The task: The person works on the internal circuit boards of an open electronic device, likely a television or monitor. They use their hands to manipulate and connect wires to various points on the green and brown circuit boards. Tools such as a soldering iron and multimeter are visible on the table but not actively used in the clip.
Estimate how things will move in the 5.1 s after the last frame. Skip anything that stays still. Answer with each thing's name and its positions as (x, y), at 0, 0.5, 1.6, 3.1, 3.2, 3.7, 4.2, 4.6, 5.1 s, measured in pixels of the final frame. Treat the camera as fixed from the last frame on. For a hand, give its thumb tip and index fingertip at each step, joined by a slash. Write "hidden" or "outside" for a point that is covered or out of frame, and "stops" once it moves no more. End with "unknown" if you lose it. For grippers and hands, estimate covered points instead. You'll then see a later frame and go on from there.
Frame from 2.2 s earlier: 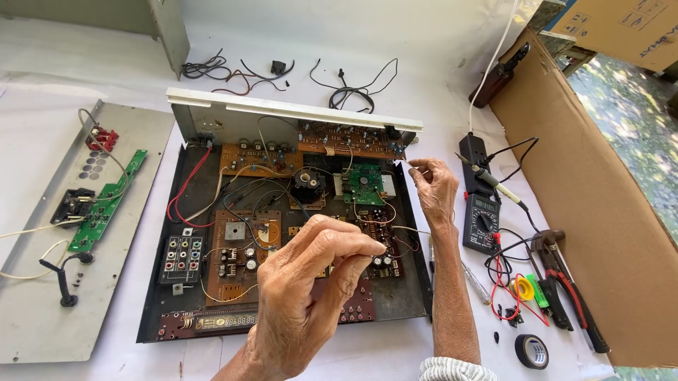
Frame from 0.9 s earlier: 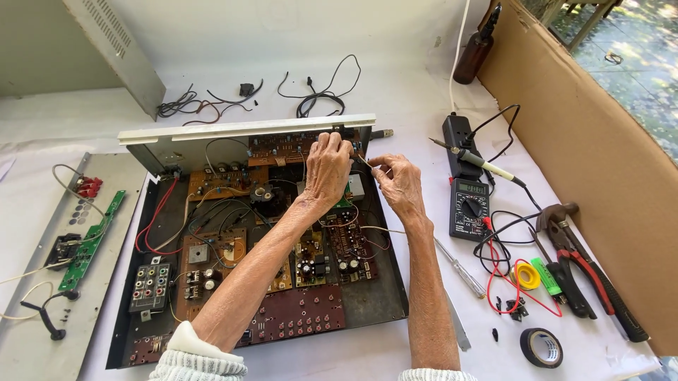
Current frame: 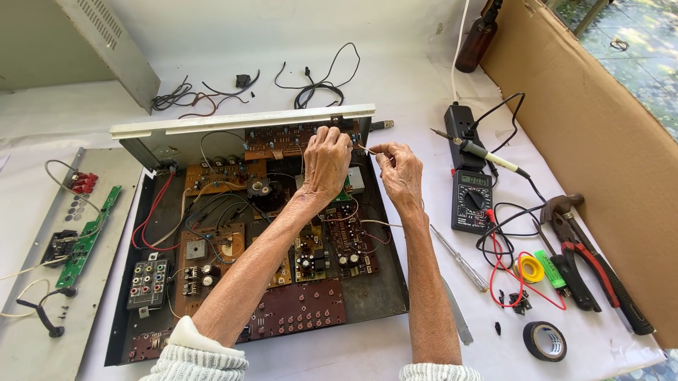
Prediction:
left hand: (352, 147)/(347, 147) (355, 149)/(347, 146) (347, 148)/(347, 147) (354, 152)/(360, 153) (356, 151)/(359, 151) (355, 152)/(359, 148) (356, 156)/(360, 156) (352, 176)/(363, 147) (354, 156)/(357, 152)
right hand: (379, 155)/(371, 149) (377, 154)/(368, 149) (377, 160)/(370, 150) (365, 160)/(364, 156) (364, 159)/(364, 156) (372, 152)/(371, 150) stops

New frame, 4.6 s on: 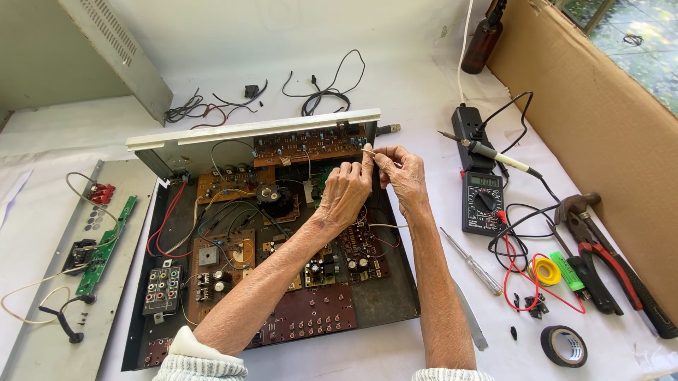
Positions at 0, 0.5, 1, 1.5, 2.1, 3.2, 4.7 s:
thin white wire: (372, 152) (370, 153) (371, 151) (373, 152) (373, 152) (364, 164) (378, 184)
left hand: (357, 180)/(368, 151) (359, 161)/(362, 156) (358, 155)/(357, 154) (358, 157)/(364, 155) (356, 154)/(358, 151) (353, 157)/(357, 153) (83, 276)/(76, 265)
right hand: (375, 155)/(374, 153) (375, 155)/(373, 153) (378, 155)/(377, 153) (381, 156)/(379, 153) (380, 157)/(378, 155) (369, 175)/(364, 170) (373, 173)/(367, 165)

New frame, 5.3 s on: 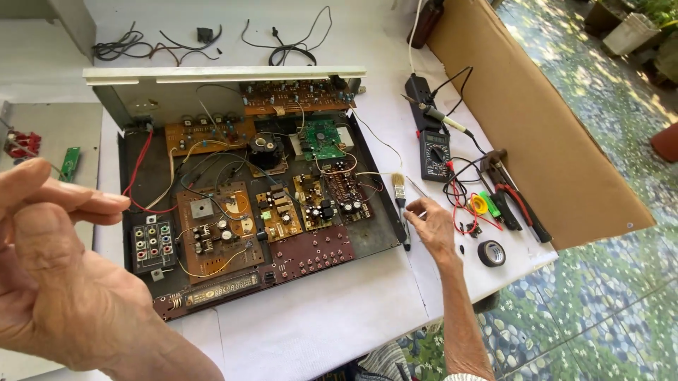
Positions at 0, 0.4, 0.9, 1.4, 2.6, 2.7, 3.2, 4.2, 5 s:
left hand: (40, 214)/(42, 171) (86, 198)/(92, 168) (87, 193)/(116, 191) (86, 225)/(107, 226) (72, 187)/(69, 162) (73, 186)/(73, 163) (95, 188)/(99, 168) (112, 183)/(122, 167) (122, 180)/(134, 162)
right hand: (404, 214)/(407, 210) (418, 208)/(417, 205) (439, 205)/(439, 202) (430, 239)/(430, 235) (346, 159)/(346, 157) (341, 157)/(340, 155) (350, 141)/(351, 144) (332, 149)/(329, 147) (326, 150)/(316, 142)

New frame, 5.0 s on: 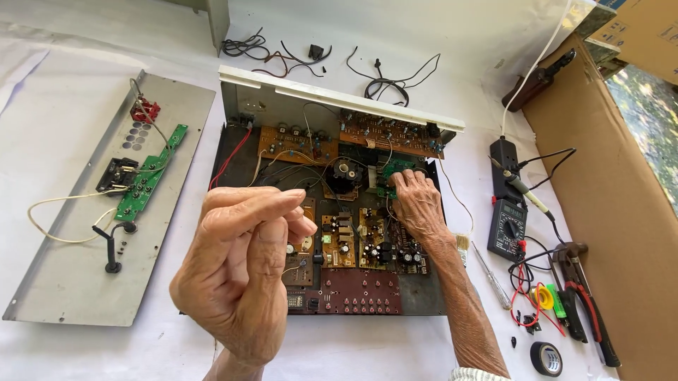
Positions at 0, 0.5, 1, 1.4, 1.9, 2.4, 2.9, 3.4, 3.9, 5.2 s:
left hand: (276, 214)/(292, 200) (287, 217)/(305, 201) (294, 215)/(314, 203) (290, 216)/(311, 203) (283, 219)/(287, 196) (281, 217)/(280, 198) (260, 231)/(241, 190) (262, 226)/(241, 191) (263, 242)/(276, 236) (280, 226)/(268, 211)
right hand: (404, 195)/(396, 184) (401, 188)/(392, 180) (401, 188)/(392, 179) (392, 198)/(393, 179) (438, 189)/(437, 187) (432, 200)/(431, 202) (423, 205)/(423, 200) (432, 200)/(429, 200) (423, 211)/(422, 213) (444, 221)/(437, 223)

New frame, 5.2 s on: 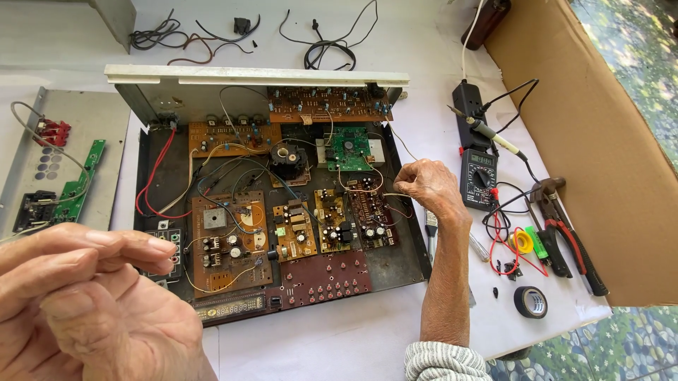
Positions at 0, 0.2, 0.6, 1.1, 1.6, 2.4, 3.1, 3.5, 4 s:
dark brown circuit board with capacitors: (370, 215) (370, 215) (370, 215) (370, 215) (370, 215) (365, 218) (358, 231) (354, 235) (354, 235)
left hand: (75, 274)/(88, 249) (82, 274)/(88, 251) (55, 281)/(57, 255) (23, 293)/(40, 270) (60, 286)/(69, 264) (65, 282)/(66, 266) (79, 278)/(87, 266) (97, 277)/(104, 265) (110, 278)/(116, 253)
right hand: (400, 188)/(395, 190) (399, 190)/(395, 192) (396, 189)/(394, 193) (396, 225)/(398, 223) (393, 230)/(388, 222) (377, 241)/(370, 232) (377, 256)/(371, 244) (400, 227)/(394, 210) (377, 163)/(369, 132)

